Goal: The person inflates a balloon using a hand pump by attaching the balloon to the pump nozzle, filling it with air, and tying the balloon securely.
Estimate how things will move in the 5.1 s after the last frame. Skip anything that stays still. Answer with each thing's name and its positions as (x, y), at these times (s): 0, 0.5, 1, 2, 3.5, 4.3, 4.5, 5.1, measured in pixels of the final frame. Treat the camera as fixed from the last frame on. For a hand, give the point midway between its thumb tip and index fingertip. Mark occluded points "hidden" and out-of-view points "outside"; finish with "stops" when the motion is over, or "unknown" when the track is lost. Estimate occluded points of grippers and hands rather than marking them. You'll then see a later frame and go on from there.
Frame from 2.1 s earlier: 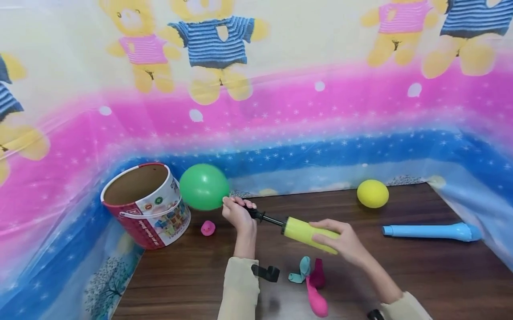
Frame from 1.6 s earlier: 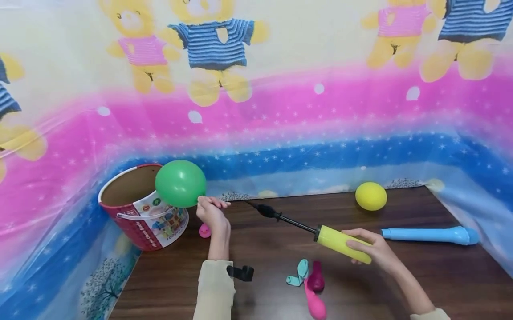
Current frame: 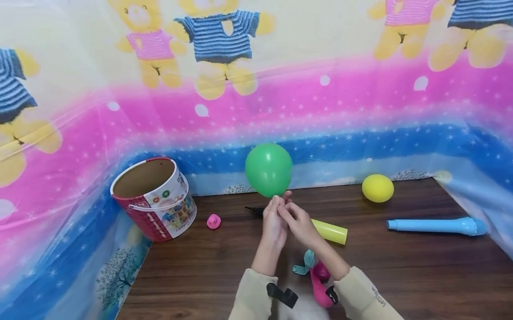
green balloon: (269, 170) (267, 172) (257, 170) (301, 183) (312, 214) (310, 233) (317, 224) (318, 228)
left hand: (274, 196) (288, 194) (264, 192) (291, 209) (275, 208) (277, 203) (281, 202) (283, 206)
right hand: (276, 206) (282, 202) (285, 233) (295, 192) (276, 204) (286, 212) (288, 205) (289, 209)

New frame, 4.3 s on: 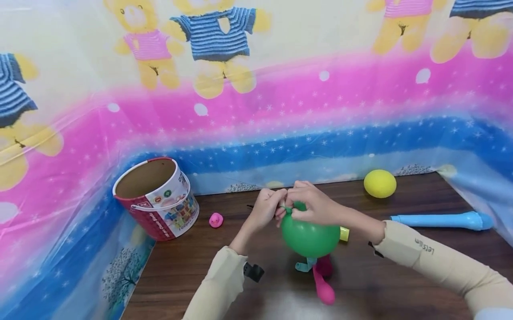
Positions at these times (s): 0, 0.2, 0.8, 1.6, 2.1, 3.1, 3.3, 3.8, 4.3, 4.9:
green balloon: (310, 231) (317, 222) (318, 225) (315, 229) (315, 222) (305, 165) (284, 184) (299, 224) (302, 248) (307, 246)
left hand: (277, 201) (281, 201) (284, 205) (284, 203) (290, 203) (301, 203) (298, 190) (300, 195) (303, 210) (292, 208)
right hand: (286, 210) (288, 203) (289, 207) (295, 212) (293, 203) (316, 176) (304, 186) (296, 194) (322, 171) (299, 199)

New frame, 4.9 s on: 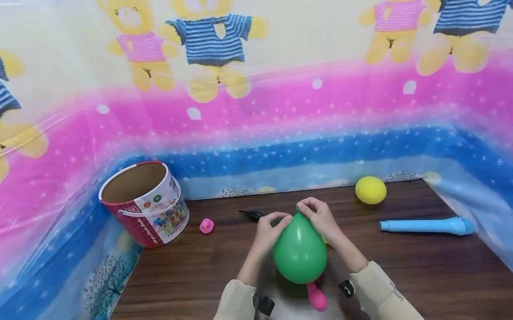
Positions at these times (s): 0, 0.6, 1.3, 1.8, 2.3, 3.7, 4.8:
green balloon: (300, 252) (326, 206) (375, 167) (410, 196) (484, 270) stops
yellow and black hand pump: (253, 215) (253, 215) (253, 215) (253, 215) (253, 215) (304, 229) (316, 231)
light blue balloon: (301, 265) (301, 265) (303, 264) (304, 262) (300, 259) (262, 227) (227, 214)
left hand: (285, 213) (284, 240) (296, 260) (295, 264) (292, 262) (260, 223) (223, 202)
right hand: (292, 204) (347, 188) (386, 180) (393, 174) (368, 184) (309, 229) (324, 226)

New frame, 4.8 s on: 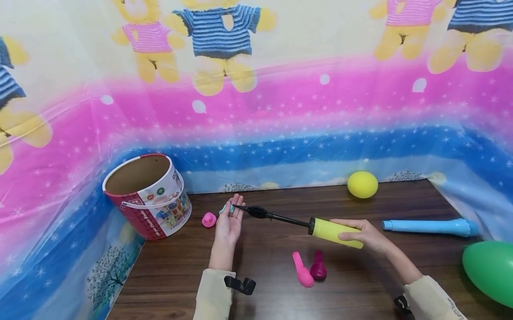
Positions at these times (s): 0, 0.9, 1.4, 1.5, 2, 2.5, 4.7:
yellow and black hand pump: (320, 228) (319, 228) (315, 228) (311, 227) (301, 227) (286, 228) (281, 219)
light blue balloon: (230, 209) (231, 211) (241, 209) (248, 210) (243, 205) (230, 204) (208, 182)
left hand: (226, 197) (233, 197) (254, 199) (261, 201) (251, 197) (235, 194) (223, 183)
right hand: (327, 224) (326, 224) (319, 223) (314, 223) (304, 223) (289, 223) (277, 213)

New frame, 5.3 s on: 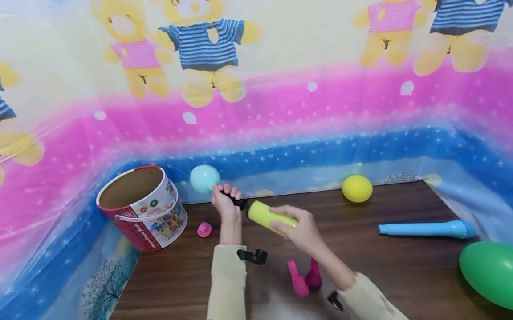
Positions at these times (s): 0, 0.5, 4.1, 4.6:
yellow and black hand pump: (263, 214) (274, 217) (272, 217) (279, 218)
light blue balloon: (192, 188) (186, 186) (193, 199) (194, 192)
right hand: (265, 216) (280, 216) (284, 213) (290, 214)

